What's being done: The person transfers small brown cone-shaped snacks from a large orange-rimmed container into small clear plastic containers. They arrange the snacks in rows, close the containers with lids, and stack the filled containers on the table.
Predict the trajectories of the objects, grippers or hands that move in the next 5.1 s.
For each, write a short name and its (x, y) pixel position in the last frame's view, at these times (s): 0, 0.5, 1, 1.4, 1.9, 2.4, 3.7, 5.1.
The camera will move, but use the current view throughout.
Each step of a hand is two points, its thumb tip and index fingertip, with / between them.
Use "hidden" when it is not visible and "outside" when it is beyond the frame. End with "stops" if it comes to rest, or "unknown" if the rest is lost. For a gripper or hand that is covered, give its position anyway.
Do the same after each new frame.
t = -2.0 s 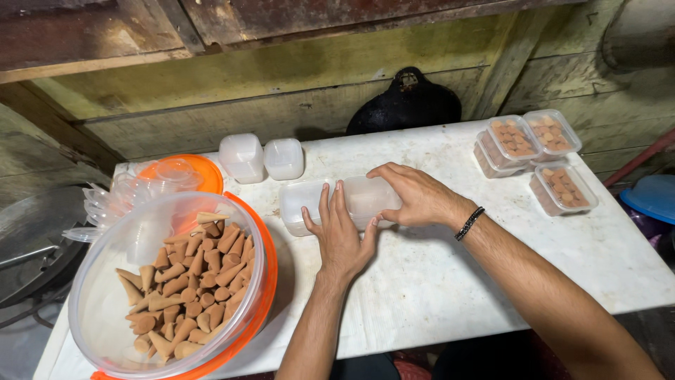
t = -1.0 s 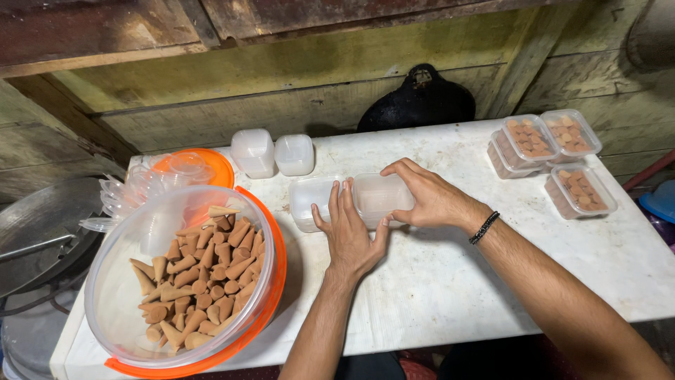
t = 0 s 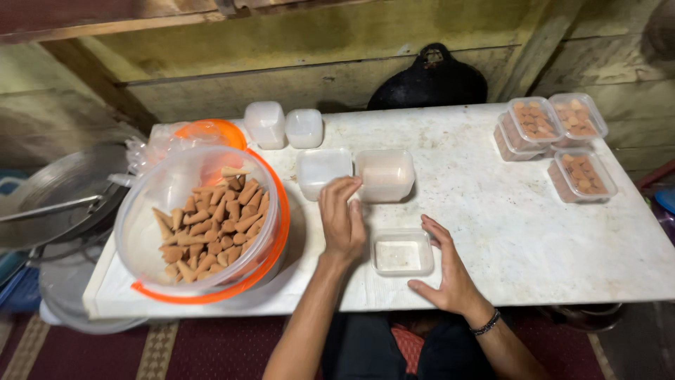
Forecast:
small brown cone snack: hidden hidden hidden hidden hidden hidden (333, 222) (379, 243)
left hand: (353, 201)/(358, 183) (378, 256)/(365, 231) (383, 255)/(371, 232) (357, 270)/(355, 242) (207, 208)/(222, 196) (244, 213)/(234, 200) (319, 227)/(312, 227) (368, 240)/(367, 224)
right hand: (407, 282)/(424, 225) (425, 268)/(437, 225) (426, 262)/(435, 223) (431, 258)/(444, 219) (281, 230)/(256, 210) (286, 229)/(258, 212) (340, 228)/(346, 220) (396, 241)/(399, 234)

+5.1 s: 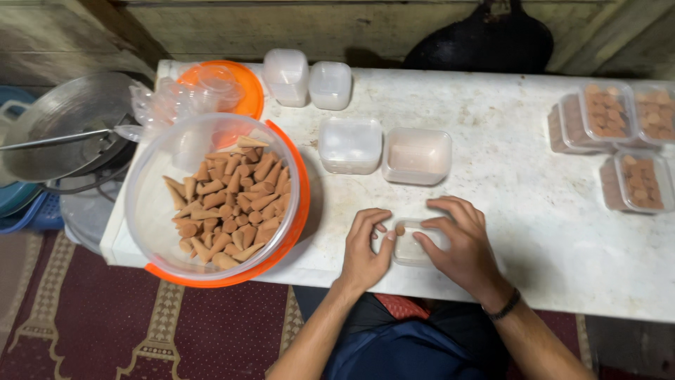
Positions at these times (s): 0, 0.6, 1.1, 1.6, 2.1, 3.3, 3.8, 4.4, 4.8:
small brown cone snack: hidden hidden hidden hidden (215, 159) (217, 161) (219, 163) (427, 185) (421, 241)
small brown cone snack: hidden hidden hidden hidden hidden hidden hidden (355, 233) (390, 202)
left hand: (390, 232)/(391, 215) (205, 203)/(212, 194) (220, 173)/(224, 162) (201, 158)/(194, 147) (196, 153)/(203, 145) (199, 166)/(213, 157) (195, 165)/(205, 164) (350, 243)/(334, 233) (386, 208)/(372, 190)
right hand: (418, 234)/(423, 228) (375, 248)/(379, 241) (221, 165)/(212, 164) (230, 165)/(219, 156) (228, 166)/(219, 156) (227, 167)/(227, 158) (230, 169)/(229, 159) (439, 193)/(443, 189) (431, 250)/(433, 246)

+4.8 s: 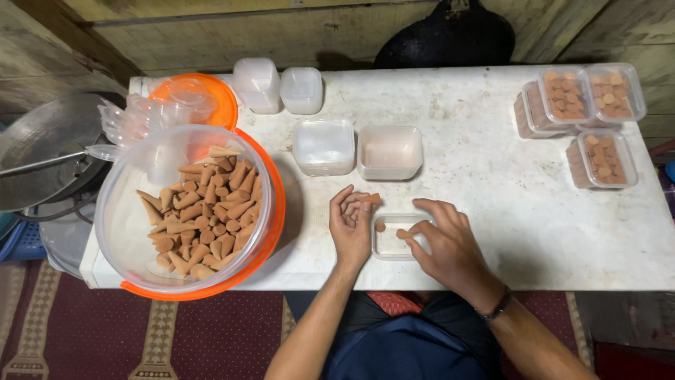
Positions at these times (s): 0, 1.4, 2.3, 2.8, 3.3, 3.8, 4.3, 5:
small brown cone snack: (370, 198) (378, 203) (420, 232) (406, 229) (404, 226) (404, 227) (403, 227) hidden
left hand: (366, 204)/(351, 188) (374, 207)/(353, 186) (410, 272)/(378, 199) (405, 263)/(381, 199) (403, 263)/(380, 199) (404, 262)/(380, 199) (404, 266)/(379, 200) (216, 241)/(219, 245)
right hand: (412, 241)/(414, 237) (407, 228)/(403, 217) (422, 236)/(418, 233) (411, 227)/(418, 233) (411, 224)/(415, 231) (413, 226)/(416, 228) (416, 229)/(416, 228) (258, 179)/(249, 165)

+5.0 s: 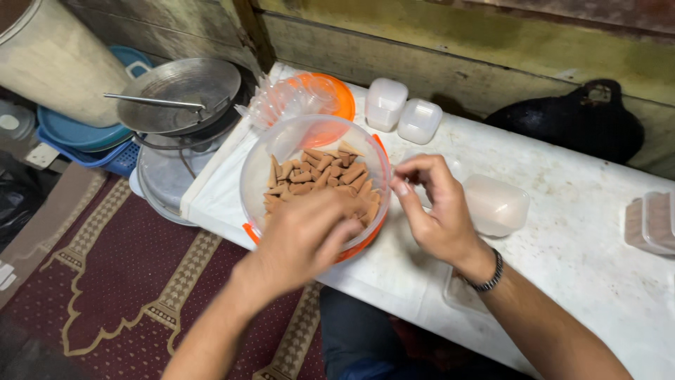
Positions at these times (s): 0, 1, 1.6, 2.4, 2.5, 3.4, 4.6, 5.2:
small brown cone snack: hidden hidden hidden hidden hidden (331, 172) (511, 251) (489, 287)
left hand: (367, 219)/(362, 223) (308, 172)/(307, 171) (304, 177)/(304, 172) (314, 165)/(317, 162) (314, 164)/(316, 158) (301, 174)/(302, 161) (463, 247)/(461, 242) (462, 256)/(455, 248)
right hand: (400, 182)/(400, 167) (348, 163)/(329, 149) (355, 161)/(339, 145) (357, 162)/(338, 144) (355, 162)/(337, 144) (335, 180)/(329, 166) (511, 257)/(517, 245) (495, 294)/(493, 293)

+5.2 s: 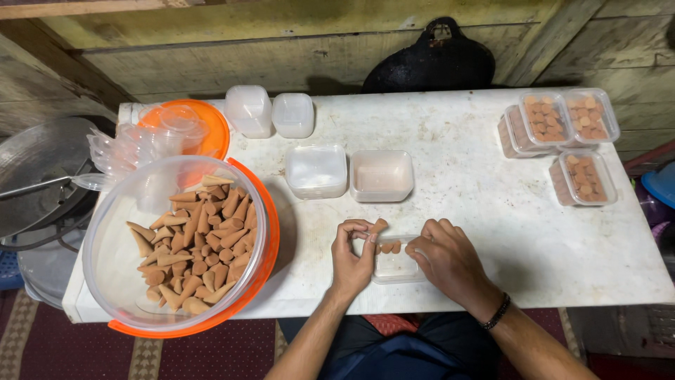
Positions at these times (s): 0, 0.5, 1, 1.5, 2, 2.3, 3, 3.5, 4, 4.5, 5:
small brown cone snack: (378, 226) (380, 226) (381, 227) (381, 228) (402, 241) (397, 245) (394, 273) (392, 274) (411, 257) (386, 262) (381, 262)
left hand: (374, 234)/(365, 229) (375, 235)/(364, 230) (376, 236)/(366, 230) (375, 235)/(363, 230) (396, 251)/(376, 230) (398, 293)/(367, 223) (392, 286)/(372, 223) stops
right hand: (416, 255)/(415, 254) (412, 251)/(412, 251) (412, 251)/(410, 248) (412, 253)/(411, 242) (401, 251)/(396, 234) (407, 250)/(397, 240) (405, 262)/(404, 266) (394, 275)/(399, 274) (418, 263)/(410, 260) (393, 264)/(393, 265) (386, 265)/(387, 264)

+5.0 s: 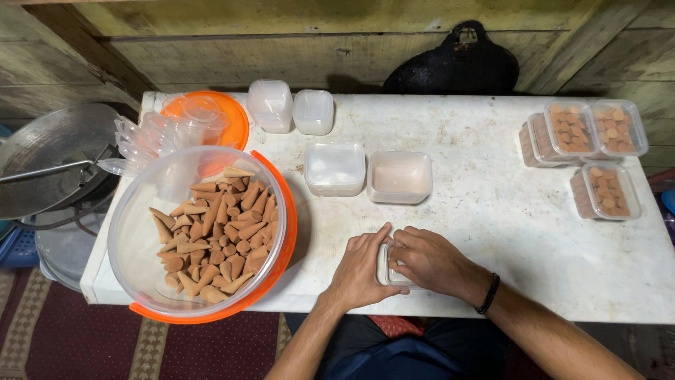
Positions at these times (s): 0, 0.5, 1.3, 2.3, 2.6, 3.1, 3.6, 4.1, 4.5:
left hand: (406, 289)/(389, 224) (407, 291)/(391, 225) (289, 325)/(286, 282) (182, 209)/(187, 197) (198, 249)/(208, 233) (216, 260)/(219, 248) (215, 244)/(211, 243) (230, 257)/(215, 245) (200, 236)/(195, 238)
right hand: (398, 267)/(399, 266) (403, 271)/(398, 261) (312, 225)/(299, 222) (227, 177)/(204, 181) (221, 182)/(194, 184) (219, 185)/(195, 183) (217, 188)/(197, 183) (217, 190)/(198, 184) (210, 208)/(198, 200)

